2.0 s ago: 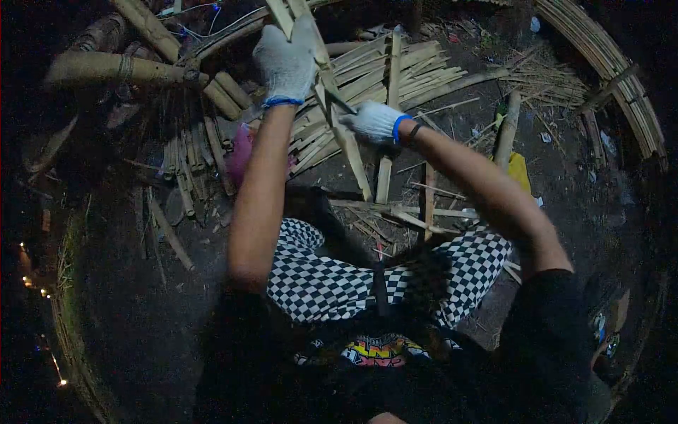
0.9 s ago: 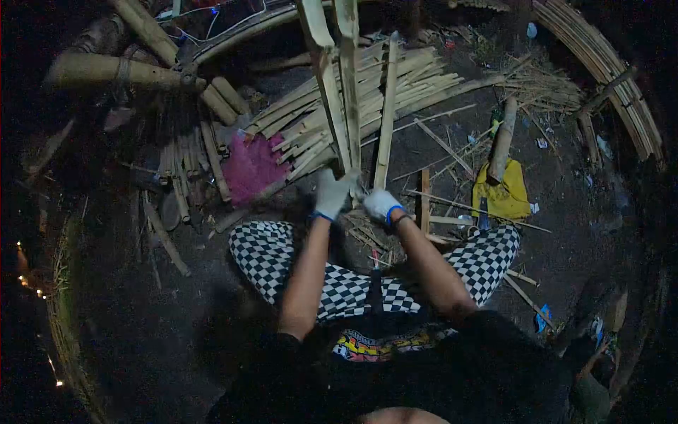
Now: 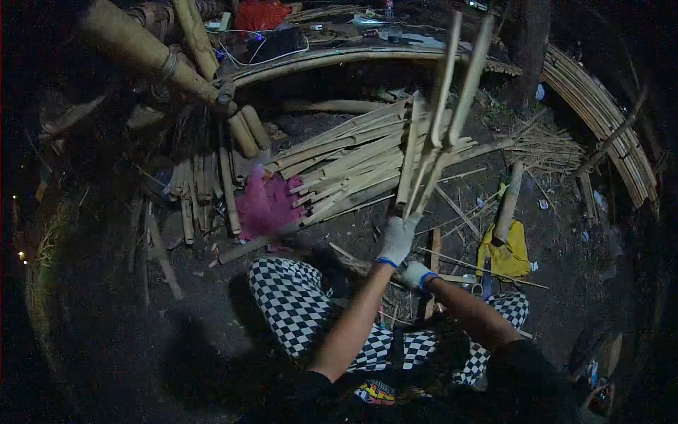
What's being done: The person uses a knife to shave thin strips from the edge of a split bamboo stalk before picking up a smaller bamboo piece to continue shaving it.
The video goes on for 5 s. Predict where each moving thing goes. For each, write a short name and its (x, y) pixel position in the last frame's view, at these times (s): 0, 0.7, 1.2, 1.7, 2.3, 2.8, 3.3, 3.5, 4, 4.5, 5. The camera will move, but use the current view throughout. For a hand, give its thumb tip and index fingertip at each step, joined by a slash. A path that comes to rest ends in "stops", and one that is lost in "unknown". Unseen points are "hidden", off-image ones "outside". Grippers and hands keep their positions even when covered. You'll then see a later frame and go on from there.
large dark-bladed knife: (390, 266) (351, 257) (384, 248) (402, 245) (400, 267) (400, 264) (401, 260) (401, 257) (405, 251) (396, 276) (413, 251)
forked split bamboo slat: (436, 148) (362, 138) (372, 188) (389, 196) (388, 212) (385, 217) (393, 218) (394, 221) (399, 223) (389, 239) (383, 237)
left hand: (418, 213)/(407, 223) (378, 183)/(374, 196) (379, 206)/(365, 210) (374, 237)/(365, 233) (379, 264)/(367, 259) (377, 259)/(369, 256) (383, 251)/(375, 249) (385, 251)/(378, 248) (392, 245)/(387, 239) (378, 266)/(377, 260) (382, 291)/(377, 288)
right hand: (403, 277)/(406, 277) (356, 267)/(354, 270) (396, 268)/(399, 267) (414, 253)/(416, 254) (408, 275)/(412, 277) (404, 271)/(415, 274) (406, 266)/(413, 268) (407, 265)/(415, 267) (410, 259)/(417, 262) (410, 282)/(415, 284) (422, 264)/(427, 269)

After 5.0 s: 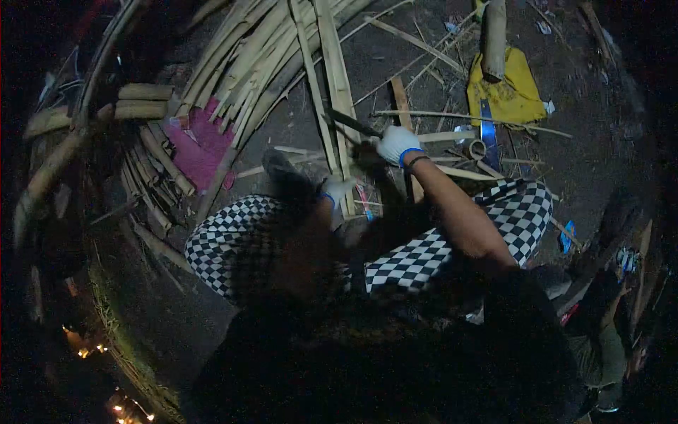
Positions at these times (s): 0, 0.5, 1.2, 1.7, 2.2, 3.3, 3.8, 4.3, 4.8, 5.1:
large dark-bladed knife: (358, 126) (423, 70) (438, 48) (442, 34) (443, 36) (433, 40) (417, 46) (407, 52) (448, 43) (472, 48)
forked split bamboo slat: (326, 111) (323, 85) (325, 84) (322, 79) (292, 62) (303, 15) outside (295, 24) stops
wide split bamboo slat: (341, 74) (341, 74) (341, 74) (341, 74) (341, 74) (341, 74) (341, 74) (341, 74) (379, 18) (390, 25)
left hand: (350, 179)/(346, 175) (355, 178)/(345, 178) (354, 182)/(341, 182) (353, 178)/(344, 180) (322, 149)/(311, 155) (279, 108)/(266, 95) (245, 75)/(233, 74) (308, 78)/(284, 73) (381, 75)/(372, 78) (383, 63)/(382, 71)
right hand: (376, 141)/(388, 144) (432, 102)/(436, 116) (437, 73)/(439, 90) (437, 56)/(435, 78) (437, 60)/(437, 81) (433, 66)/(432, 88) (418, 76)/(423, 94) (409, 81)/(413, 100) (444, 62)/(443, 80) (466, 66)/(461, 79)

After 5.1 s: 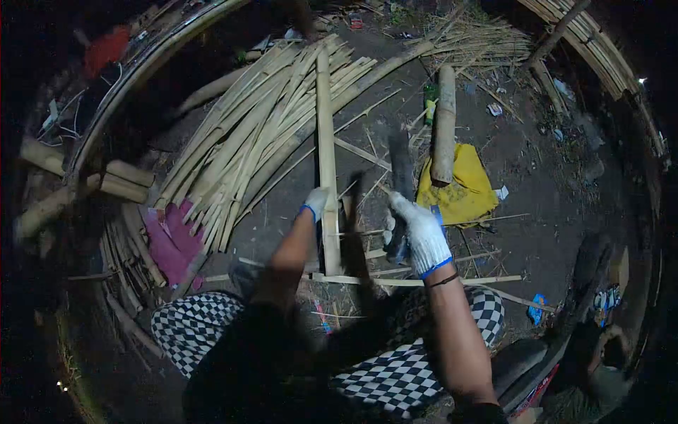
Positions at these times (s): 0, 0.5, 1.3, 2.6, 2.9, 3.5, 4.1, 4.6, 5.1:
large dark-bladed knife: (403, 178) (427, 177) (423, 186) (362, 159) (235, 123) hidden hidden hidden hidden
wide split bamboo slat: (327, 161) (319, 191) (304, 219) hidden hidden hidden hidden hidden (120, 396)
left hand: (334, 185)/(336, 192) (333, 188)/(329, 190) (296, 193)/(279, 186) (163, 173)/(170, 169) (189, 195)/(195, 215) (210, 237)/(216, 243) (210, 241)/(220, 249) (213, 236)/(223, 248) (229, 220)/(229, 218)
right hand: (396, 198)/(391, 214) (417, 197)/(412, 209) (411, 198)/(407, 213) (372, 205)/(372, 210) (328, 287)/(329, 244) unknown

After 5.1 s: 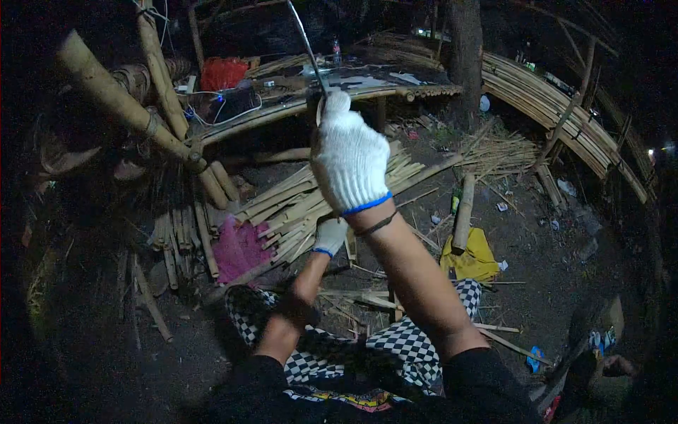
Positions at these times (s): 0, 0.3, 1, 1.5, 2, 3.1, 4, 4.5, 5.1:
large dark-bladed knife: (315, 66) (315, 67) (349, 60) (318, 63) (351, 75) (381, 60) (357, 70) (345, 63) (357, 68)
wide split bamboo slat: (341, 219) (340, 228) (350, 186) (342, 177) (345, 172) (360, 177) (351, 183) (354, 163) (361, 159)
left hand: (348, 221)/(342, 224) (345, 221)/(343, 225) (356, 219)/(350, 223) (358, 209)/(347, 216) (348, 228)/(342, 232) (356, 246)/(333, 233) (353, 229)/(343, 239) (319, 220)/(313, 210) (326, 76)/(315, 51)
right hand: (328, 124)/(339, 115) (328, 134)/(343, 125) (353, 103)/(366, 101) (330, 92)/(339, 90) (360, 81)/(356, 75) (381, 81)/(389, 86) (378, 98)/(377, 95) (375, 91)/(377, 89) (389, 85)/(393, 83)

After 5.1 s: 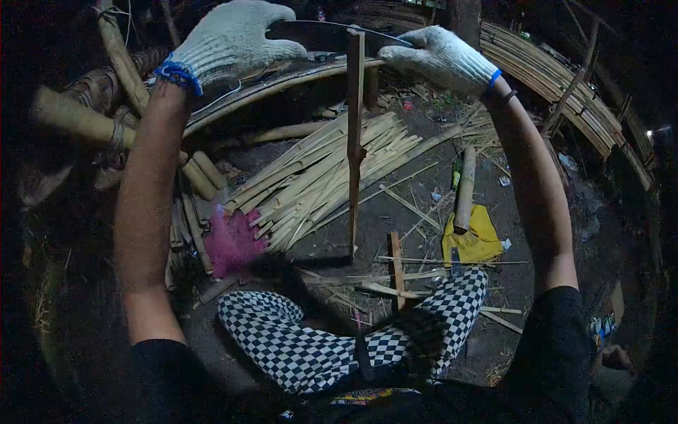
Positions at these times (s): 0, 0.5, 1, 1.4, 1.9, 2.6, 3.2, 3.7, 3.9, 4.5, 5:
large dark-bladed knife: (344, 37) (334, 71) (327, 100) (308, 134) (323, 142) (327, 164) (327, 167) (335, 209) (336, 203) (351, 213) (349, 219)
wide split bamboo slat: (355, 154) (342, 137) (328, 153) (316, 156) (329, 152) (313, 171) (313, 171) (298, 165) (305, 157) (328, 159) (325, 172)
left hand: (302, 51)/(287, 20) (294, 41)/(268, 30) (271, 85)/(257, 98) (264, 114)/(252, 120) (282, 122)/(269, 119) (279, 174)/(271, 166) (260, 184)/(268, 170) (295, 219)/(296, 211) (300, 215)/(302, 210) (322, 221)/(325, 217) (322, 218)/(320, 209)
right hand: (388, 57)/(392, 54) (366, 40)/(388, 35) (355, 99)/(351, 92) (344, 125)/(342, 122) (357, 138)/(355, 137) (349, 174)/(367, 180) (368, 167)/(364, 160) (361, 217)/(370, 212) (358, 213)/(372, 216) (367, 218)/(385, 221) (371, 221)/(375, 220)

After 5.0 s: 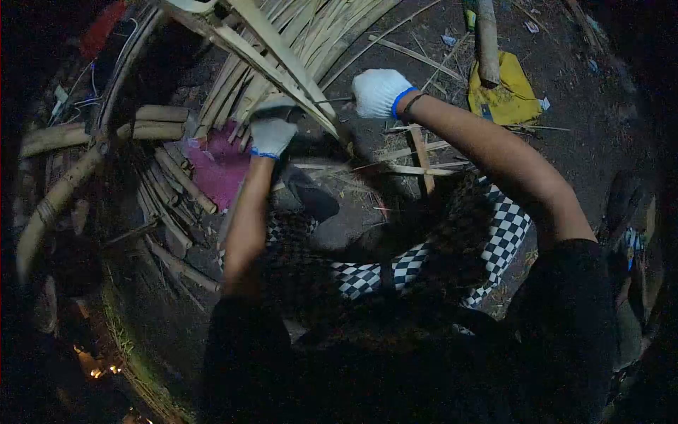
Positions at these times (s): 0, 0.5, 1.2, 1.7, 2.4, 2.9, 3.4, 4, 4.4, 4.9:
large dark-bladed knife: (331, 104) (318, 104) (302, 103) (316, 102) (298, 93) (338, 132) (317, 146) (340, 111) (335, 131) (338, 130)
wide split bamboo slat: (270, 55) (241, 42) (251, 53) (281, 49) (288, 116) (292, 85) (286, 80) (307, 86) (286, 69) (291, 57)
left hand: (294, 113)/(287, 101) (283, 115)/(273, 108) (220, 29)/(208, 40) (253, 16)/(234, 32) (218, 16)/(228, 21) (213, 30)/(235, 24) (205, 16)/(200, 19) outside/(260, 5) (242, 25)/(240, 37) (292, 119)/(292, 117)
right hand: (361, 103)/(369, 98) (337, 106)/(360, 105) (313, 133)/(326, 141) (313, 118)/(323, 131) (293, 113)/(307, 114) (348, 152)/(355, 151) (312, 149)/(311, 160) (349, 123)/(363, 113) (336, 136)/(346, 137) (341, 139)/(352, 139)

